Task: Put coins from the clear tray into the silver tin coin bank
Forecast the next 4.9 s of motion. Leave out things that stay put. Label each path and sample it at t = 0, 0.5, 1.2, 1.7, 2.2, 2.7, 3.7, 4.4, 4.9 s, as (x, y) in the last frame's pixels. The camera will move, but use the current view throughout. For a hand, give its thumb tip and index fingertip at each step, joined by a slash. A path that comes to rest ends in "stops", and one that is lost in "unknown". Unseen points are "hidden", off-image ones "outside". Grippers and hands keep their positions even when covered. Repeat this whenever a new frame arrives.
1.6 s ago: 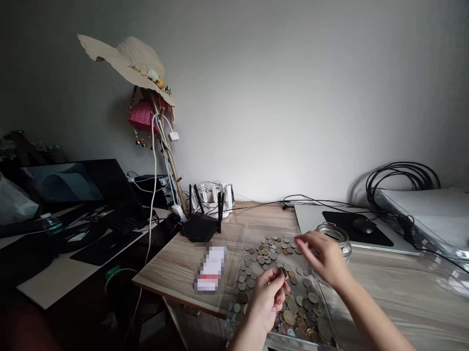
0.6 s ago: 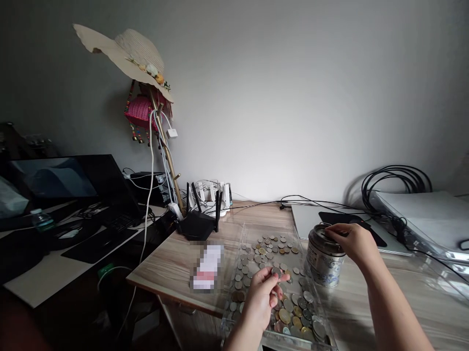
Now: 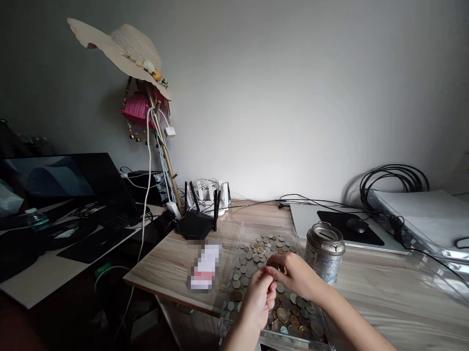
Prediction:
handful of coins: (270, 274) (267, 275) (268, 274) (269, 273) (268, 285) (268, 281) (265, 276) (264, 279) (264, 281)
small coin: hidden hidden hidden (267, 268) (325, 225) hidden hidden hidden hidden
left hand: (277, 271)/(273, 277) (272, 282)/(273, 273) (275, 271)/(275, 276) (275, 268)/(276, 273) (273, 277)/(274, 265) (263, 264)/(274, 265) (268, 281)/(268, 265) (262, 265)/(268, 262) (264, 264)/(272, 262)
right hand: (271, 268)/(270, 272) (319, 230)/(314, 227) (323, 228)/(323, 224) (271, 268)/(267, 272) (330, 226)/(329, 223) (310, 234)/(305, 229) (326, 230)/(325, 231) (293, 246)/(287, 239) (282, 259)/(275, 261)

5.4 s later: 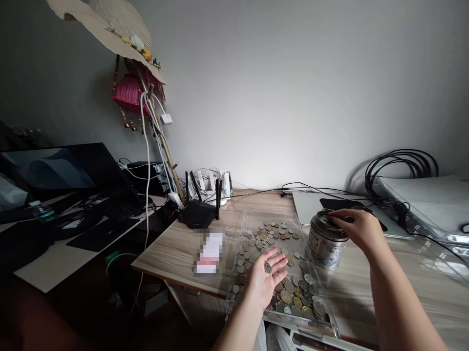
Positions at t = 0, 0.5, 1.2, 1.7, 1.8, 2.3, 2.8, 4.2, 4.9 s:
left hand: (268, 252)/(277, 249) (261, 246)/(276, 246) (261, 246)/(282, 246) (264, 248)/(272, 243) (281, 259)/(283, 253) (287, 321)/(291, 296) (284, 313)/(288, 295) (266, 256)/(267, 253) (275, 255)/(277, 259)
right hand: (332, 217)/(331, 215) (289, 245)/(282, 238) (336, 214)/(334, 212) (334, 213)/(329, 210) (320, 220)/(313, 218) (326, 327)/(312, 311) (332, 326)/(329, 333) (272, 246)/(271, 255) (332, 213)/(331, 213)

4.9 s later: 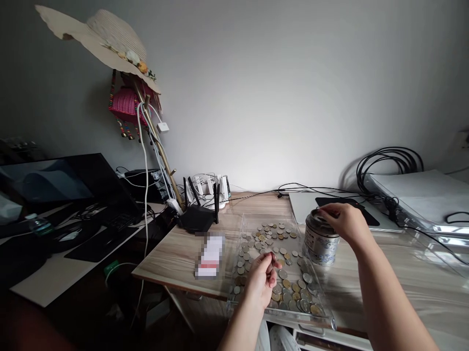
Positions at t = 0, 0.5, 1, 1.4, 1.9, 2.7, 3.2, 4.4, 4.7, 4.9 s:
handful of coins: (273, 261) (268, 267) (270, 269) (273, 267) (271, 268) (274, 273) (272, 268) (273, 269) (271, 263) (271, 261)
small coin: hidden hidden hidden hidden hidden hidden hidden hidden (303, 216) (320, 211)
left hand: (271, 254)/(273, 258) (270, 254)/(271, 259) (273, 263)/(270, 256) (273, 253)/(280, 265) (269, 252)/(278, 261) (278, 263)/(277, 264) (277, 256)/(278, 260) (276, 259)/(278, 265) (277, 262)/(275, 254) (277, 259)/(276, 261)
right hand: (322, 211)/(322, 211) (269, 252)/(274, 260) (315, 212)/(317, 213) (318, 210)/(317, 206) (273, 244)/(270, 245) (321, 215)/(320, 213) (271, 252)/(269, 256) (272, 254)/(269, 257) (306, 218)/(304, 216) (324, 212)/(324, 210)

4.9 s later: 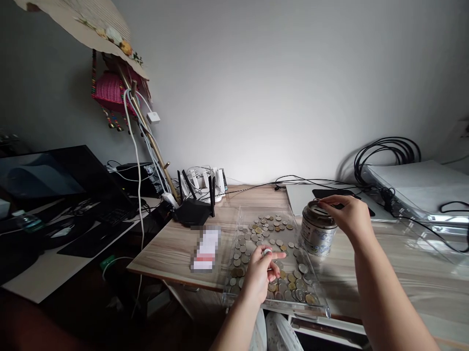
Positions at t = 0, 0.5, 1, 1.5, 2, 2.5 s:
handful of coins: (267, 253) (271, 262) (269, 263) (269, 259) (268, 261) (270, 265)
left hand: (273, 251)/(272, 253) (273, 251)/(277, 256) (274, 255)/(277, 256) (268, 246)/(275, 246) (260, 241)/(273, 248) (262, 242)/(276, 253)
right hand: (322, 203)/(322, 202) (320, 205)/(320, 204) (269, 246)/(266, 250) (321, 207)/(322, 207) (271, 249)/(269, 248) (275, 256)/(271, 259)

